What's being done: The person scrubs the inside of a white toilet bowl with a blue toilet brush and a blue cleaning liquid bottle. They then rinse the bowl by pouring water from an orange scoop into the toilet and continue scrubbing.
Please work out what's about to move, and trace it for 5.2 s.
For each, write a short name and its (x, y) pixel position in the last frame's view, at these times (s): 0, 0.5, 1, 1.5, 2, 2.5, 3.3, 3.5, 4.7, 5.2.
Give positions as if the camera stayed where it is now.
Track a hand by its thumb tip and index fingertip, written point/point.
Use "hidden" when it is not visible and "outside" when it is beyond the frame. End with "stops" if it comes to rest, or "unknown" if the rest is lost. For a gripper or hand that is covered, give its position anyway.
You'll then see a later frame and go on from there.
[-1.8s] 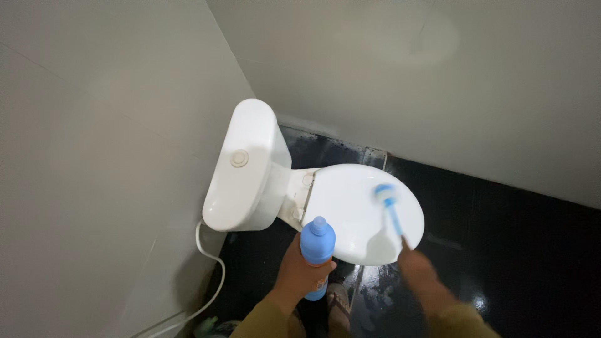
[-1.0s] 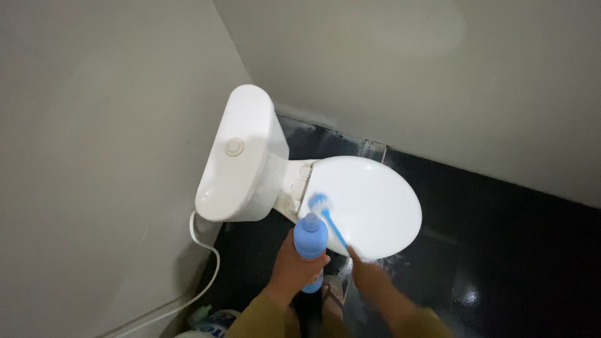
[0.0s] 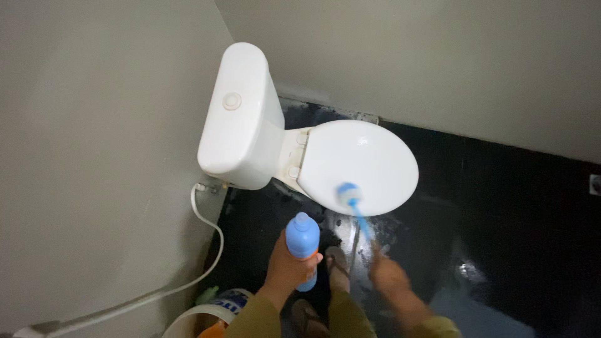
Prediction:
blue and white toilet brush: (357, 211) (392, 214) (408, 204) (394, 204) (335, 179) (335, 159) (341, 227) (408, 202) (323, 195) (247, 163)
blue cleaning liquid bottle: (303, 251) (304, 256) (308, 254) (314, 248) (307, 230) (305, 231) (324, 241) (319, 244) (275, 256) (229, 256)
left hand: (321, 255)/(301, 229) (322, 261)/(303, 233) (325, 260)/(305, 233) (330, 253)/(312, 228) (325, 237)/(306, 213) (323, 235)/(303, 211) (341, 246)/(323, 219) (336, 250)/(317, 224) (292, 260)/(270, 235) (246, 254)/(221, 234)
right hand: (376, 251)/(377, 233) (382, 262)/(389, 241) (394, 251)/(404, 235) (386, 250)/(391, 232) (372, 217)/(372, 202) (372, 198)/(375, 185) (366, 266)/(371, 247) (392, 246)/(388, 248) (348, 227)/(345, 209) (303, 199)/(288, 176)

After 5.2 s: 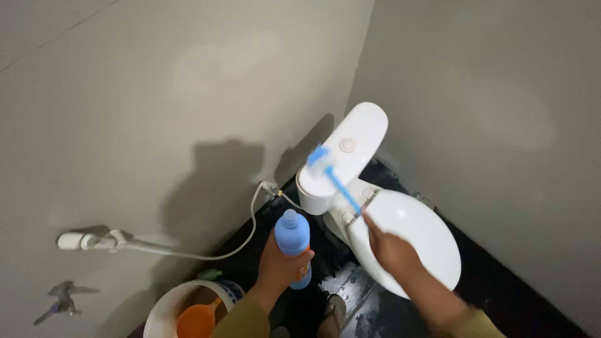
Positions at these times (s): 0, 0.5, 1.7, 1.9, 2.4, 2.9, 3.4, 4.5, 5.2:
blue and white toilet brush: (335, 180) (370, 123) (356, 211) (346, 212) (357, 210) (368, 198) (345, 222) (385, 268) (436, 272)
blue cleaning liquid bottle: (294, 248) (301, 230) (303, 224) (308, 220) (327, 241) (323, 245) (323, 250) (355, 271) (377, 272)
left hand: (311, 253)/(293, 226) (320, 236)/(300, 211) (321, 232)/(303, 205) (326, 225)/(308, 199) (341, 248)/(328, 223) (336, 252)/(325, 231) (336, 258)/(325, 235) (371, 285)/(362, 255) (392, 284)/(381, 256)
right hand: (369, 231)/(364, 207) (383, 186)/(380, 164) (380, 271)/(378, 245) (368, 274)/(367, 248) (378, 241)/(371, 225) (376, 233)/(375, 221) (368, 256)/(369, 239) (389, 320)/(393, 306) (423, 313)/(434, 301)

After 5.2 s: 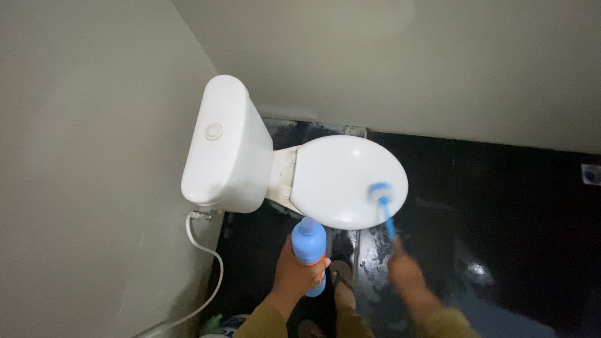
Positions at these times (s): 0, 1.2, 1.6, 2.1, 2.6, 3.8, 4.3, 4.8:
blue and white toilet brush: (386, 208) (363, 186) (376, 185) (359, 214) outside outside outside outside
blue cleaning liquid bottle: (310, 256) (287, 256) (293, 282) outside outside outside outside outside
left hand: (328, 261)/(309, 236) (305, 256)/(286, 238) (311, 284)/(284, 262) outside outside outside outside outside
right hand: (391, 254)/(397, 236) (384, 227)/(385, 209) (388, 232)/(389, 214) (364, 249)/(361, 233) outside outside outside outside

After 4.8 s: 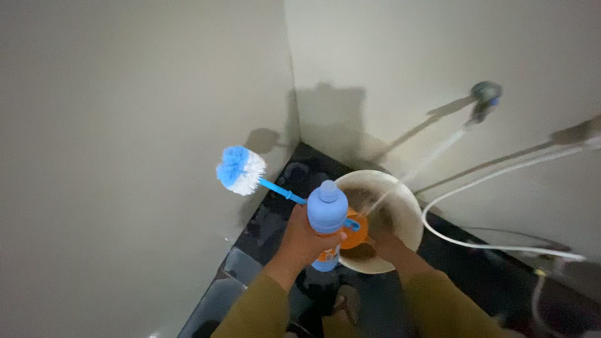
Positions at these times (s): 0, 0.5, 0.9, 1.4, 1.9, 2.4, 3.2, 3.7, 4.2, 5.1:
blue and white toilet brush: (270, 186) (267, 181) (273, 179) (283, 181) (292, 200) (364, 207) (556, 258) (562, 265) (589, 285) outside
blue cleaning liquid bottle: (327, 225) (318, 220) (323, 219) (333, 224) (342, 243) (409, 260) outside outside outside outside
orange water scoop: (353, 230) (361, 236) (357, 236) (369, 246) (383, 209) (483, 265) outside outside outside outside
left hand: (343, 239)/(331, 209) (332, 233)/(320, 200) (336, 232)/(328, 204) (346, 237)/(341, 218) (358, 256)/(353, 241) (424, 274)/(418, 256) outside outside outside outside
right hand: (370, 241)/(371, 239) (350, 239)/(353, 238) (370, 230)/(374, 230) (363, 245)/(368, 244) (389, 231)/(389, 230) (497, 301)/(492, 302) outside outside outside outside

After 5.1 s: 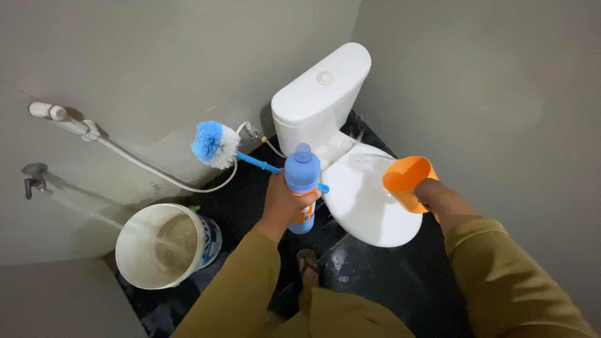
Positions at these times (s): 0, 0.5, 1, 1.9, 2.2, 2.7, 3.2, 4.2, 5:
blue and white toilet brush: (248, 159) (257, 184) (277, 186) (263, 214) (235, 218) (126, 279) outside (12, 323) (26, 317)
blue cleaning liquid bottle: (302, 188) (311, 210) (330, 208) (318, 228) (293, 227) (200, 263) (132, 301) (103, 278) (113, 277)
orange water scoop: (410, 182) (430, 220) (431, 190) (414, 150) (412, 138) (270, 127) (145, 210) (145, 199) (146, 203)
left hand: (320, 195)/(306, 177) (327, 216)/(310, 196) (348, 216)/(329, 196) (337, 231)/(315, 212) (313, 229)/(292, 212) (221, 258)/(195, 248) (148, 290)/(115, 290) (126, 266)/(95, 266) (133, 267)/(101, 267)
right hand: (393, 172)/(394, 175) (406, 206)/(406, 206) (410, 183)/(408, 180) (390, 156)/(389, 149) (415, 165)/(416, 157) (303, 166)/(297, 157) (173, 218)/(178, 218) (171, 210)/(177, 211) (169, 215)/(172, 215)

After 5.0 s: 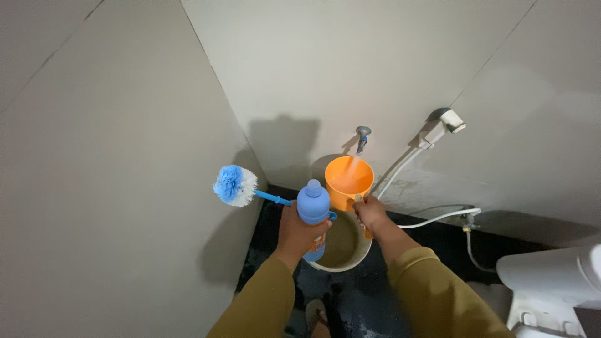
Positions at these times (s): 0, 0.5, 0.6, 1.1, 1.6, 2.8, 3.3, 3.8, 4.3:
blue and white toilet brush: (264, 195) (263, 196) (262, 196) (261, 195) (269, 191) (411, 201) (402, 204) (437, 219) (466, 251)
blue cleaning liquid bottle: (314, 219) (312, 219) (312, 219) (309, 218) (315, 219) (451, 258) (439, 259) (473, 281) (497, 320)
orange water scoop: (349, 182) (346, 185) (345, 186) (343, 189) (344, 187) outside outside outside outside
left hand: (330, 226)/(312, 205) (328, 226)/(313, 204) (328, 226)/(313, 204) (325, 226)/(307, 204) (330, 225)/(316, 206) (470, 277)/(456, 243) (459, 278)/(444, 245) (491, 306)/(479, 269) outside/(506, 306)
right hand: (354, 204)/(355, 206) (350, 207)/(351, 209) (350, 207)/(351, 209) (348, 210)/(350, 210) (351, 211)/(350, 211) outside outside outside outside

